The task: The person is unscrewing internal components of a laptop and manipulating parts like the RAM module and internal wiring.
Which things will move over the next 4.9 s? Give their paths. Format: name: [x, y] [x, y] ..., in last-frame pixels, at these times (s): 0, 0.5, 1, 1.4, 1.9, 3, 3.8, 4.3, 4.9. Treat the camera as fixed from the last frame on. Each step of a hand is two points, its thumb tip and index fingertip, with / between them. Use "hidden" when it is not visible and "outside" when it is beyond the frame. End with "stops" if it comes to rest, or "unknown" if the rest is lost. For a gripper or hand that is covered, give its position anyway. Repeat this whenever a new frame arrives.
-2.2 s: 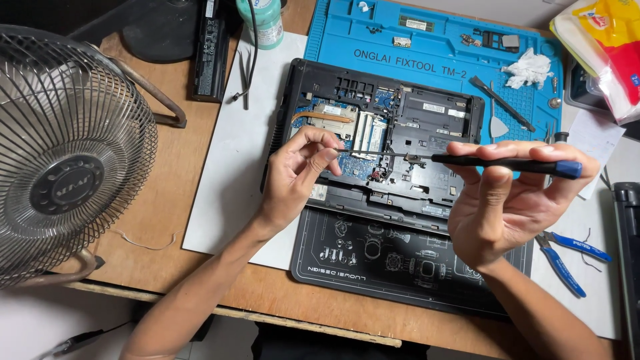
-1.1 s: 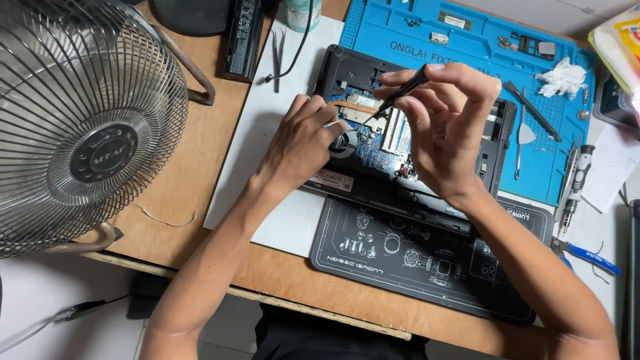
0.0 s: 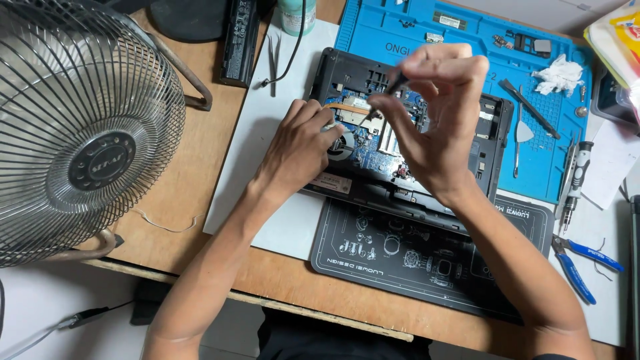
black precision screwdriver with blue cap: [386, 94] [397, 89] [432, 89] [534, 170] [518, 183] [564, 193] [522, 194] [518, 192] [542, 194]
black laptop with exposed internals: [405, 142] [405, 142] [405, 148] [404, 144] [405, 141] [446, 137] [419, 137] [417, 142] [430, 152]
left hand: [312, 136]/[339, 128] [309, 109]/[314, 80] [326, 111]/[307, 91] [323, 111]/[306, 92] [330, 109]/[327, 104] [340, 137]/[335, 96] [334, 114]/[329, 73] [332, 114]/[332, 90] [338, 111]/[323, 111]
right hand: [376, 93]/[423, 70] [390, 84]/[439, 65] [436, 88]/[462, 67] [503, 166]/[512, 161] [509, 179]/[501, 182] [555, 183]/[550, 185] [512, 186]/[510, 182] [509, 188]/[507, 182] [527, 183]/[546, 214]

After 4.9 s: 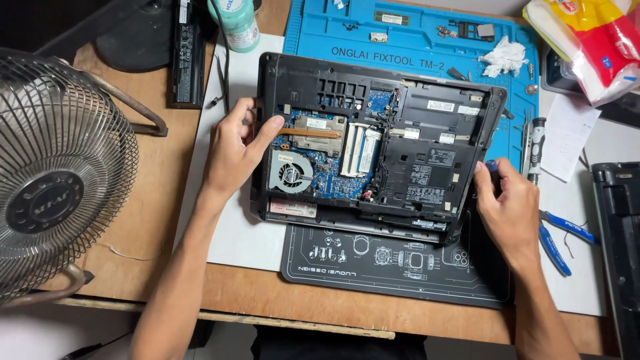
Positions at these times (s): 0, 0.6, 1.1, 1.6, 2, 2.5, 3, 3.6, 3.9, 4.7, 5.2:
black precision screwdriver with blue cap: [494, 174] [467, 174] [516, 136] [495, 96] [479, 100] [469, 96] [508, 79] [547, 72] [541, 74] [511, 82] [456, 91]
black laptop with exposed internals: [376, 148] [363, 170] stops
left hand: [278, 120]/[266, 122] [283, 129]/[264, 136] [288, 118]/[265, 123] [425, 155]/[428, 115] [424, 140]/[433, 120] [424, 111]/[414, 117] [418, 91]/[407, 105] [400, 86]/[394, 99] [399, 84]/[394, 98] [380, 90]/[385, 79] [346, 118]/[377, 111]
right hand: [480, 165]/[501, 193] [463, 179]/[471, 193] [501, 148]/[491, 121] [538, 70]/[562, 52] [512, 84]/[527, 66] [500, 84]/[514, 83] [553, 66]/[564, 65] [613, 62]/[634, 56] [605, 63]/[627, 55] [547, 71]/outside [477, 91]/[524, 82]

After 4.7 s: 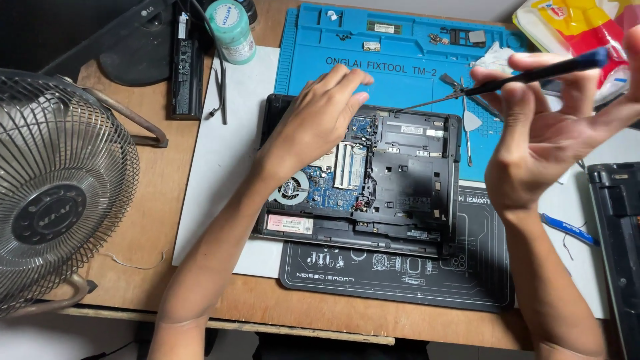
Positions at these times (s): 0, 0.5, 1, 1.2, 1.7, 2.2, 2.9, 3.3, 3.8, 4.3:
black precision screwdriver with blue cap: [487, 88] [434, 98] [415, 96] [405, 86] [399, 73] [406, 72] [405, 74] [403, 72] [404, 77] [409, 67]
left hand: [365, 98]/[370, 87] [337, 125]/[367, 117] [337, 123]/[367, 117] [339, 122]/[367, 116] [336, 122]/[367, 118] [336, 121]/[367, 118] [340, 123]/[368, 119] [339, 121]/[369, 119] [340, 123]/[369, 119] [343, 117]/[367, 111]
right hand: [521, 77]/[614, 45] [456, 98]/[496, 88] [435, 92]/[467, 81] [413, 74]/[449, 51] [413, 52]/[443, 30] [422, 47]/[447, 34] [404, 60]/[446, 38] [411, 55]/[438, 37] [403, 61]/[441, 38] [411, 52]/[459, 16]

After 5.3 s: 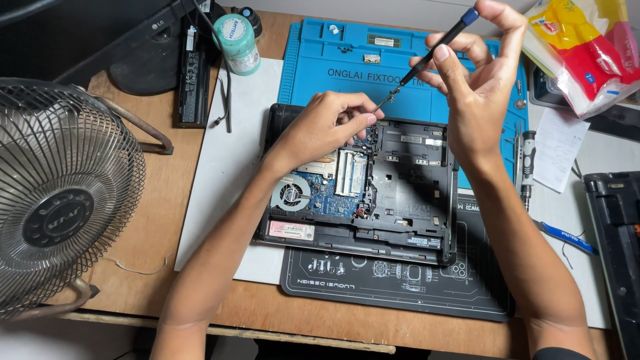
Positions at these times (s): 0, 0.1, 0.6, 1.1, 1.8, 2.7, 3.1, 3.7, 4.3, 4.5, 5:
black precision screwdriver with blue cap: [416, 69] [416, 70] [412, 74] [406, 80] [406, 80] [414, 72] [443, 58] [474, 42] [473, 44] [474, 45] [418, 103]
left hand: [376, 117]/[381, 122] [375, 116]/[382, 119] [376, 116]/[382, 101] [380, 103]/[369, 100] [373, 98]/[372, 104] [374, 95]/[372, 98] [348, 74]/[341, 81] [356, 84]/[359, 74] [362, 88]/[366, 73] [364, 89]/[370, 78] [370, 87]/[380, 67]
right hand: [437, 46]/[479, 15] [436, 46]/[478, 17] [429, 51]/[480, 21] [423, 56]/[477, 36] [420, 60]/[465, 28] [440, 56]/[485, 26] [488, 39]/[550, 10] [527, 29]/[606, 6] [526, 28]/[595, 7] [528, 26]/[601, 6] [437, 87]/[479, 60]

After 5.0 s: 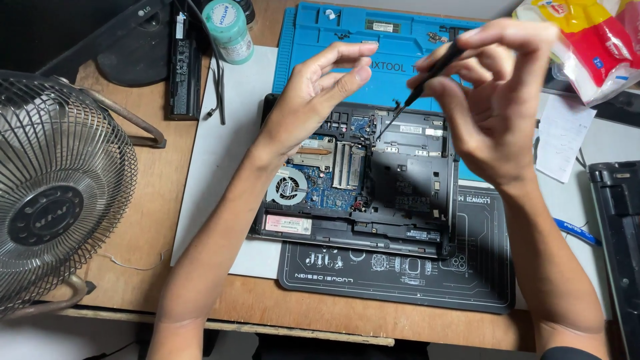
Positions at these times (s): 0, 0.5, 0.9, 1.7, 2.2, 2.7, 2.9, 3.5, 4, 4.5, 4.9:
black precision screwdriver with blue cap: [417, 91] [391, 103] [398, 104] [408, 102] [411, 93] [411, 14] [412, 11] [405, 14] [425, 78] [390, 145] [380, 193]
green RAM module: [383, 26] [383, 26] [383, 26] [383, 26] [383, 26] [383, 26] [383, 26] [380, 24] [367, 95] [342, 160] [342, 185]
left hand: [366, 75]/[377, 53] [358, 70]/[371, 58] [359, 73]/[373, 62] [317, 42]/[334, 29] [288, 31]/[306, 18] [264, 35]/[287, 18] [286, 45]/[308, 30] [342, 95]/[349, 88] [345, 90]/[353, 69] [324, 147]/[343, 138] [329, 163]/[339, 145]
right hand: [437, 74]/[483, 43] [398, 96]/[420, 69] [397, 94]/[431, 71] [409, 78]/[455, 62] [432, 52]/[459, 42] [397, 29]/[399, 24] [396, 27]/[395, 18] [391, 28]/[393, 16] [381, 103]/[378, 95] [354, 167]/[351, 149] [354, 215]/[344, 158]

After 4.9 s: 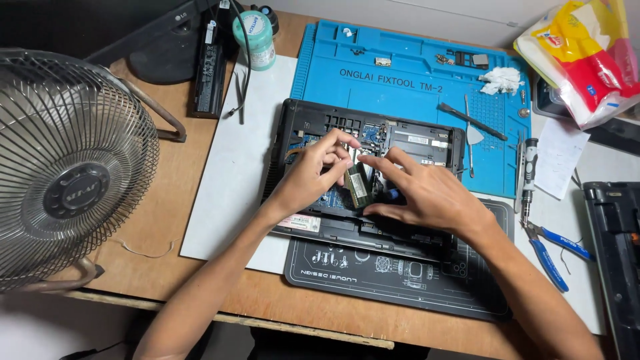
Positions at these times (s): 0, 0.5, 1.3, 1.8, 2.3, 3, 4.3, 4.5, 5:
black precision screwdriver with blue cap: [394, 194] [390, 197] [385, 184] [384, 179] stops
green RAM module: [358, 185] [354, 193] [358, 180] [359, 173] [360, 174] [360, 171] [358, 167] stops
left hand: [348, 163]/[359, 146] [350, 170]/[353, 165] [345, 164]/[347, 163] [342, 166]/[343, 168] [351, 165]/[352, 163] [370, 135]/[369, 137] [367, 176]/[348, 154] stops
right hand: [368, 214]/[362, 159] [368, 220]/[362, 168] [366, 207]/[366, 163] [366, 201]/[370, 157] [369, 200]/[371, 157] [369, 197]/[372, 153] stops

